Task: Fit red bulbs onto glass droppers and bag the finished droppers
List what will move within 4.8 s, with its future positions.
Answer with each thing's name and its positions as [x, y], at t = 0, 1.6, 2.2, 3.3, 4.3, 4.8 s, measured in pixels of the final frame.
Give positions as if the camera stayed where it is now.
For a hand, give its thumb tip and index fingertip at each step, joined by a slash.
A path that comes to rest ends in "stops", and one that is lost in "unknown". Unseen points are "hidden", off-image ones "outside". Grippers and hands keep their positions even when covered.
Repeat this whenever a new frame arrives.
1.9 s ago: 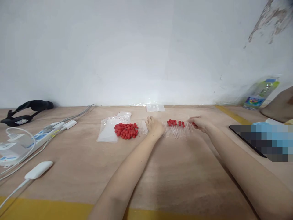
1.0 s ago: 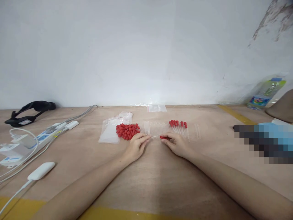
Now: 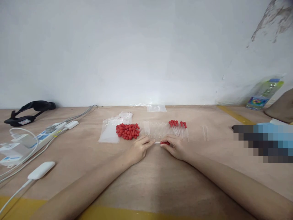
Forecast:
red rubber bulb: [164, 143] hidden hidden [187, 124] [191, 123] [191, 123]
clear glass dropper tube: [157, 143] hidden hidden [191, 132] [196, 132] [196, 132]
clear glass dropper tube: [205, 132] [204, 132] [200, 143] [200, 143] [200, 143] [193, 135]
left hand: [148, 144]/[158, 142] [154, 145]/[157, 139] stops
right hand: [162, 144]/[160, 146] [202, 126]/[203, 128] [194, 122]/[195, 121] [186, 129]/[191, 133] [194, 137]/[201, 136] [190, 134]/[198, 135]

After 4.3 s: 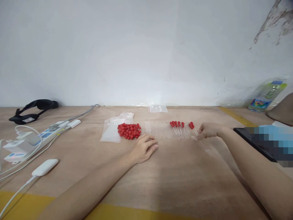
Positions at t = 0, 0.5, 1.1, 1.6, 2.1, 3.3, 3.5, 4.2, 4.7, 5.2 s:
clear glass dropper tube: [202, 146] [194, 136] [191, 126] [163, 140] [163, 140] [164, 138] [164, 140] [161, 144] stops
red rubber bulb: hidden hidden hidden hidden [139, 117] [154, 140] [155, 140] [155, 144] stops
left hand: [156, 146]/[160, 143] [157, 146]/[159, 143] [145, 135]/[143, 136] [141, 123]/[136, 123] [142, 118]/[141, 119] [155, 141]/[153, 141] [157, 141]/[154, 141] [157, 144]/[159, 145] [158, 147]/[159, 147] [158, 148]/[160, 147]
right hand: [195, 138]/[203, 137] [192, 135]/[199, 136] [184, 117]/[187, 121] [163, 141]/[164, 142] [163, 141]/[164, 142] [166, 141]/[165, 141] [166, 141]/[164, 141] [165, 144]/[163, 144] [163, 145]/[164, 148] [161, 145]/[163, 151]

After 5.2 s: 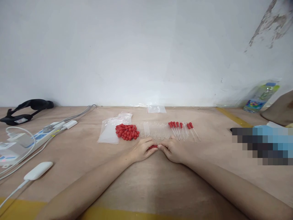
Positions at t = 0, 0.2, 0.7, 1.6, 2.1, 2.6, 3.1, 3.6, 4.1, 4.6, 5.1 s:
clear glass dropper tube: [160, 147] [163, 142] [195, 132] hidden hidden hidden hidden hidden hidden hidden hidden
red rubber bulb: [153, 147] [154, 141] [190, 123] stops
clear glass dropper tube: hidden hidden hidden [186, 128] [171, 135] [160, 139] [161, 137] [158, 140] [158, 144] [158, 147] [157, 147]
red rubber bulb: hidden hidden hidden hidden hidden [137, 119] [151, 143] [151, 140] [151, 143] [152, 147] [151, 148]
left hand: [157, 149]/[158, 148] [156, 147]/[156, 138] [152, 143]/[153, 138] [143, 131]/[141, 128] [134, 125]/[129, 124] [136, 122]/[136, 122] [152, 144]/[153, 144] [152, 141]/[154, 142] [153, 144]/[154, 145] [155, 149]/[155, 149] [155, 149]/[156, 149]
right hand: [159, 146]/[161, 151] [164, 140]/[162, 143] [193, 128]/[193, 129] [187, 128]/[188, 134] [171, 135]/[171, 137] [169, 141]/[162, 138] [168, 141]/[161, 136] [164, 143]/[158, 140] [163, 145]/[158, 144] [163, 148]/[160, 149] [160, 148]/[160, 151]

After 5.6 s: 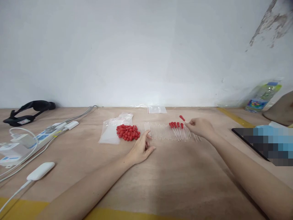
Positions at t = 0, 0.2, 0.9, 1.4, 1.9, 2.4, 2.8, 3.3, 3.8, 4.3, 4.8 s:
clear glass dropper tube: [189, 125] [195, 130] [192, 132] stops
red rubber bulb: [182, 118] [191, 122] [188, 124] stops
clear glass dropper tube: hidden hidden hidden hidden [186, 125] [162, 137] [163, 146] [163, 144] [160, 144] [161, 147] [161, 148]
red rubber bulb: hidden hidden hidden hidden hidden [136, 130] [152, 147] [151, 144] [152, 143] [153, 147] [155, 148]
left hand: [154, 147]/[151, 131] [153, 148]/[152, 132] [153, 148]/[153, 133] [154, 148]/[154, 134] [141, 133]/[138, 132] [141, 129]/[142, 129] [151, 152]/[154, 148] [153, 144]/[153, 144] [155, 144]/[156, 144] [157, 148]/[158, 149] [158, 150]/[159, 149]
right hand: [185, 124]/[189, 130] [192, 125]/[196, 129] [188, 129]/[191, 132] [186, 129]/[191, 132] [186, 124]/[186, 129] [169, 139]/[165, 138] [170, 146]/[168, 147] [166, 145]/[167, 146] [164, 147]/[164, 148] [165, 148]/[165, 150] [163, 147]/[165, 152]

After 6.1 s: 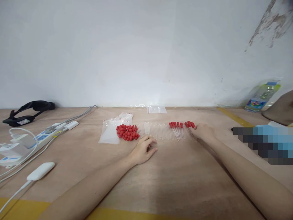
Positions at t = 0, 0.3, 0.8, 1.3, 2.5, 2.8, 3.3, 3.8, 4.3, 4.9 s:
clear glass dropper tube: hidden hidden [185, 128] [175, 131] [173, 128] [170, 132] [157, 143] [157, 146] [159, 149] [158, 149]
red rubber bulb: hidden hidden hidden hidden [131, 120] [147, 141] [148, 143] [150, 146] [151, 148] [152, 148]
left hand: [156, 149]/[158, 144] [156, 149]/[158, 145] [141, 130]/[141, 130] [136, 124]/[131, 124] [133, 116]/[132, 117] [149, 140]/[147, 138] [152, 145]/[150, 145] [152, 148]/[154, 148] [154, 150]/[155, 150] [154, 151]/[155, 151]
right hand: [190, 127]/[196, 131] [186, 127]/[191, 132] [187, 127]/[190, 131] [177, 131]/[177, 133] [177, 131]/[175, 131] [174, 133]/[173, 134] [162, 145]/[160, 147] [163, 147]/[160, 149] [164, 149]/[163, 153] [161, 150]/[163, 155]

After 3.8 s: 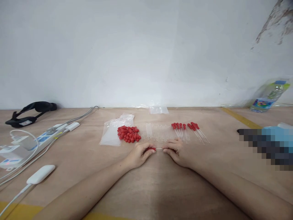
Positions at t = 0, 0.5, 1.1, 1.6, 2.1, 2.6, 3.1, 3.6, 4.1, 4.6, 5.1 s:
clear glass dropper tube: [160, 149] [161, 152] [161, 152] [178, 128] [195, 130] [194, 133] hidden hidden hidden hidden hidden
red rubber bulb: [152, 149] [154, 152] [155, 152] [171, 123] [192, 122] [190, 125] stops
clear glass dropper tube: hidden hidden hidden hidden hidden hidden hidden [188, 130] [167, 134] [169, 134] [162, 144]
red rubber bulb: hidden hidden hidden hidden hidden hidden hidden hidden hidden [153, 149] [153, 143]
left hand: [155, 150]/[156, 151] [157, 153]/[157, 153] [157, 154]/[157, 153] [155, 150]/[156, 141] [155, 151]/[157, 148] [155, 151]/[156, 149] [155, 151]/[156, 150] [140, 131]/[140, 132] [141, 126]/[135, 128] [154, 151]/[154, 149] [154, 145]/[156, 145]
right hand: [165, 150]/[163, 152] [167, 151]/[166, 155] [164, 152]/[165, 158] [179, 130]/[181, 136] [192, 126]/[198, 133] [190, 129]/[197, 137] [187, 131]/[191, 137] [189, 126]/[190, 132] [171, 140]/[168, 137] [173, 139]/[170, 137] [168, 146]/[163, 145]

